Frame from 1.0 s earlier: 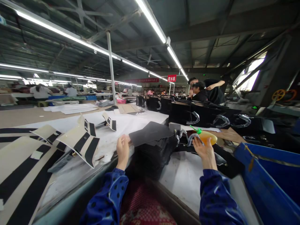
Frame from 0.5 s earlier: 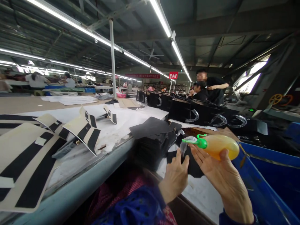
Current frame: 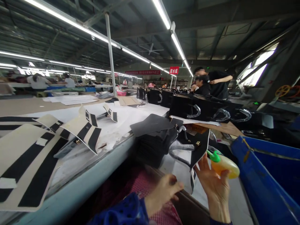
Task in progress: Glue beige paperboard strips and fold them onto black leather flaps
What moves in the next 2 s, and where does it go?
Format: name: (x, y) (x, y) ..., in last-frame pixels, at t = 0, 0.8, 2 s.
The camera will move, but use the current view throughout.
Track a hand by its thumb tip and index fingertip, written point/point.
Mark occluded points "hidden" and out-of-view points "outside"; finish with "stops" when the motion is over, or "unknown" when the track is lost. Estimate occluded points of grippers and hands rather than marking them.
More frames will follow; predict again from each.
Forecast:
yellow glue bottle with green nozzle: (224, 166) (205, 172) (210, 170)
black and beige flap with handle: (196, 148) (196, 156) (186, 164)
left hand: (186, 183)/(180, 177) (218, 147)/(202, 142) (176, 159)/(180, 153)
right hand: (231, 168)/(213, 156) (214, 180)/(197, 167) (217, 176)/(199, 161)

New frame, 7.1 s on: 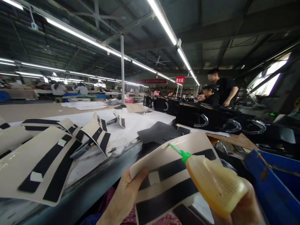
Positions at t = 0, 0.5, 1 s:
yellow glue bottle with green nozzle: (213, 181) (218, 172) (227, 163)
black and beige flap with handle: (171, 178) (166, 177) (163, 177)
left hand: (146, 166)/(150, 157) (139, 169)/(143, 158) (138, 170)/(143, 163)
right hand: (217, 186)/(223, 185) (214, 171)/(225, 173) (218, 164)/(232, 168)

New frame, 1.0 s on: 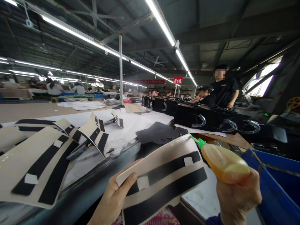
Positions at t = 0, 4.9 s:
yellow glue bottle with green nozzle: (223, 162) (216, 162)
black and beige flap with handle: (162, 177) (131, 113)
left hand: (137, 171)/(141, 163) (162, 145)/(163, 144)
right hand: (215, 163)/(229, 167) (225, 172)/(201, 151)

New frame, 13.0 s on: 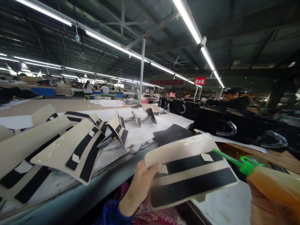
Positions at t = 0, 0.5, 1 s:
yellow glue bottle with green nozzle: hidden outside (263, 180)
black and beige flap with handle: (190, 170) (171, 111) (163, 117)
left hand: (163, 162)/(166, 160) (166, 109)/(163, 108) (172, 128)/(170, 126)

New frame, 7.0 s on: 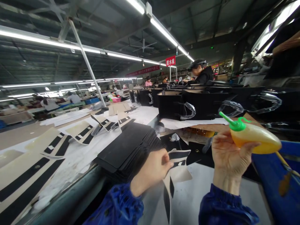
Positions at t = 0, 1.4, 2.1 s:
yellow glue bottle with green nozzle: (253, 138) (261, 140) (226, 132)
black and beige flap with handle: (175, 170) (180, 148) (181, 158)
left hand: (171, 163)/(167, 166) (175, 137)/(173, 134) (166, 163)/(161, 151)
right hand: (254, 134)/(244, 127) (264, 134)/(253, 130) (229, 129)/(220, 127)

